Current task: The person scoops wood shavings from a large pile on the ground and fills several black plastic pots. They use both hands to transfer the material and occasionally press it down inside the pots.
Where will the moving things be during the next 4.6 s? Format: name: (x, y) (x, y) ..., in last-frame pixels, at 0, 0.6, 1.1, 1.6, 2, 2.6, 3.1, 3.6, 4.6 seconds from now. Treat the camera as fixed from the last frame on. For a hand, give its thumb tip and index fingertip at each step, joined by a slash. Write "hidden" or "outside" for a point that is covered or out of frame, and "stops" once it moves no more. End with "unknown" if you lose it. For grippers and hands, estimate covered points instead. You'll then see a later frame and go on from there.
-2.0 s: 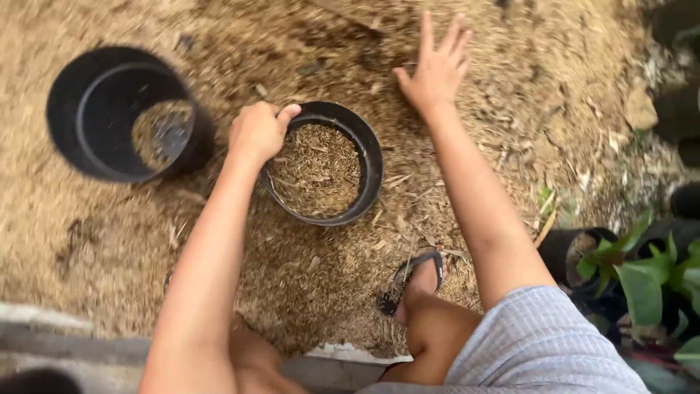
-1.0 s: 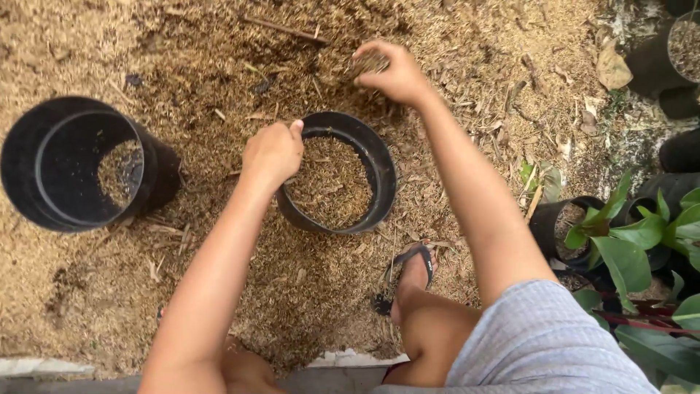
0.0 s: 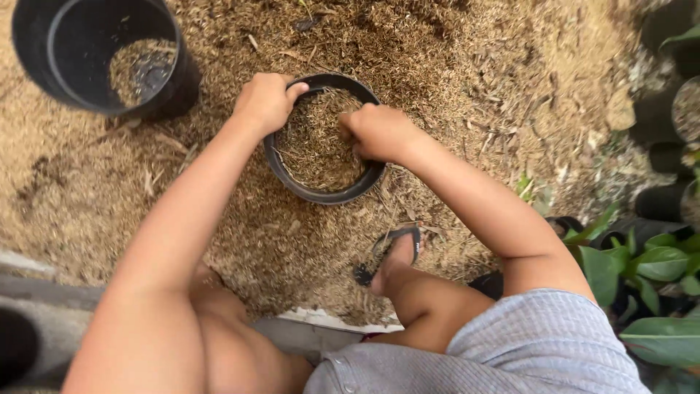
black plastic pot with wood shavings: (324, 139) (261, 171) (251, 213) (287, 207) (297, 213) (284, 226) (284, 226) (269, 196) (311, 170)
left hand: (308, 90)/(298, 90) (168, 180)/(160, 171) (142, 230)/(160, 228) (192, 216)/(201, 197) (183, 215)/(196, 203) (181, 220)/(189, 215) (174, 221)/(190, 229) (157, 212)/(163, 183) (253, 202)/(260, 194)
right hand: (360, 147)/(351, 142) (282, 218)/(247, 157) (267, 248)/(264, 182) (287, 222)/(236, 200) (284, 248)/(234, 248) (264, 252)/(220, 207) (266, 235)/(229, 197) (307, 259)/(251, 256) (339, 159)/(298, 145)

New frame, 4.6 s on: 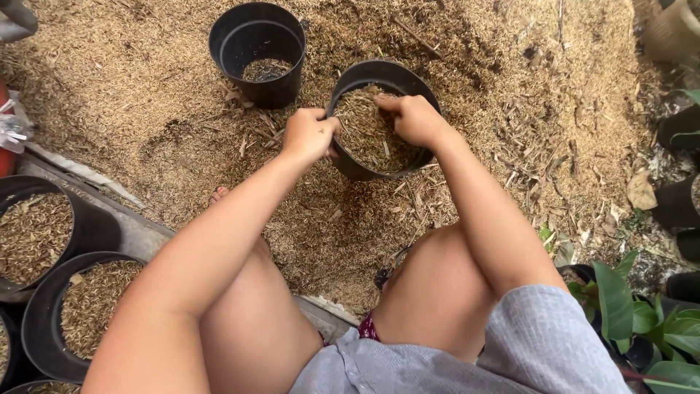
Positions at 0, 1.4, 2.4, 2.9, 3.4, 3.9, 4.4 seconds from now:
black plastic pot with wood shavings: (381, 120) (353, 103) (328, 189) (326, 191) (324, 195) (322, 190) (322, 189)
left hand: (338, 130)/(343, 130) (303, 128)/(300, 104) (300, 185)/(295, 168) (296, 169)/(293, 169) (285, 182)/(283, 181) (282, 190)/(282, 166) (278, 196)/(280, 174)
right hand: (401, 118)/(374, 106) (358, 150)/(348, 158) (300, 222)/(300, 201) (302, 199)/(302, 182) (315, 190)/(312, 171) (330, 180)/(329, 176) (302, 192)/(306, 180)

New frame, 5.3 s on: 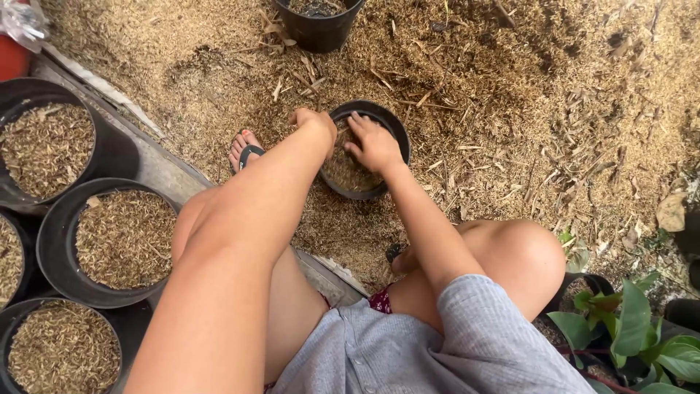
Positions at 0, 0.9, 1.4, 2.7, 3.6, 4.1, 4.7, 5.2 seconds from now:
left hand: (322, 153)/(320, 129) (329, 137)/(312, 129) (320, 135)/(318, 127) (328, 152)/(323, 127) (328, 133)/(323, 132) (329, 133)/(324, 127) (325, 137)/(326, 128) (328, 132)/(329, 126)
right hand: (344, 146)/(349, 119) (321, 169)/(325, 149) (344, 181)/(328, 167) (368, 170)/(379, 145) (366, 181)/(363, 181) (339, 191)/(349, 188) (330, 187)/(338, 184) (343, 187)/(342, 185)

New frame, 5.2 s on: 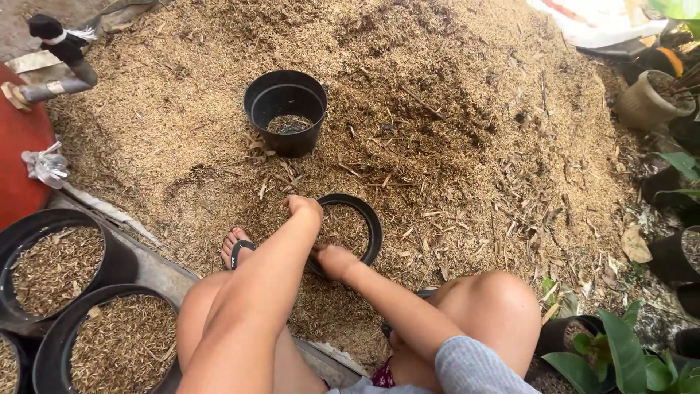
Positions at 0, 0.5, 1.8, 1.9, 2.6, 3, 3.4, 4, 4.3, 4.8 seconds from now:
right hand: (327, 264)/(326, 263) (322, 269)/(326, 266) (316, 227)/(318, 258) (315, 225)/(318, 256) (326, 262)/(331, 249) (338, 264)/(344, 266) (340, 229)/(358, 233) (316, 258)/(332, 262) (356, 207)/(352, 202) (383, 208)/(371, 209)

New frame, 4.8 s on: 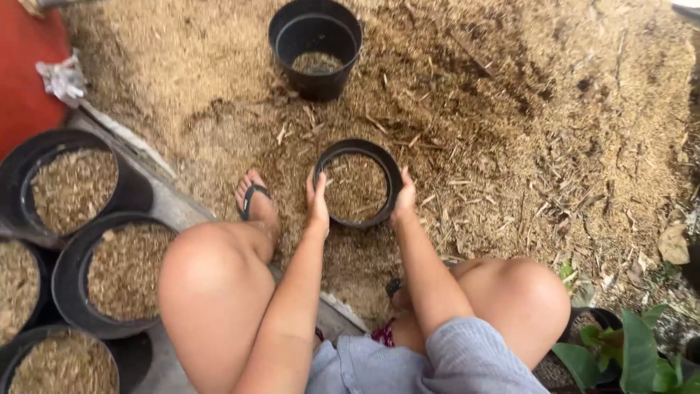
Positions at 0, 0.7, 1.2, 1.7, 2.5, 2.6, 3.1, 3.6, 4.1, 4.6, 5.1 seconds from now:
black plastic pot with wood shavings: (357, 184) (392, 138) (326, 146) outside outside outside outside outside outside outside outside
left hand: (322, 172)/(315, 168) (325, 142)/(312, 116) (225, 200)/(190, 135) outside outside outside outside outside outside outside outside
right hand: (403, 165)/(389, 165) (465, 101)/(440, 91) (439, 71)/(378, 57) outside outside/(126, 393) outside/(122, 392) (139, 379)/(114, 374) (159, 358)/(138, 350) (174, 329)/(169, 326) (165, 335)/(163, 329) (164, 341)/(166, 335)

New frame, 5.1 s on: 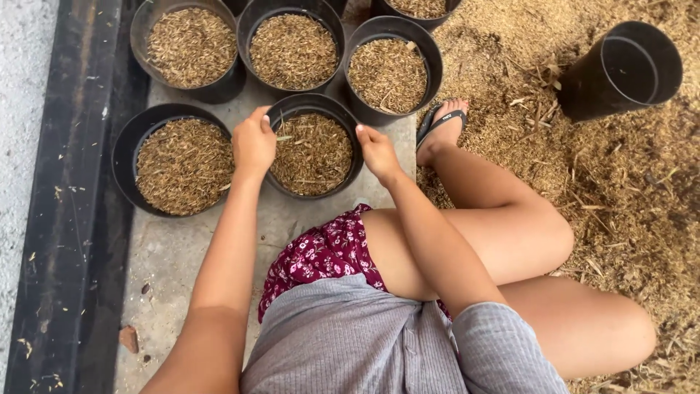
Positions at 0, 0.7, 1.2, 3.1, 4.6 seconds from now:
black plastic pot with wood shavings: (312, 147) (330, 142) (334, 140) (634, 94) (574, 122)
left hand: (263, 120)/(272, 111) (287, 109)/(298, 103) (287, 110)/(298, 102) (648, 21)/(643, 30) (583, 67)/(587, 68)
right hand: (356, 126)/(352, 126) (373, 125)/(368, 124) (375, 124)/(372, 130) (476, 167)/(488, 146) (627, 91)/(650, 65)

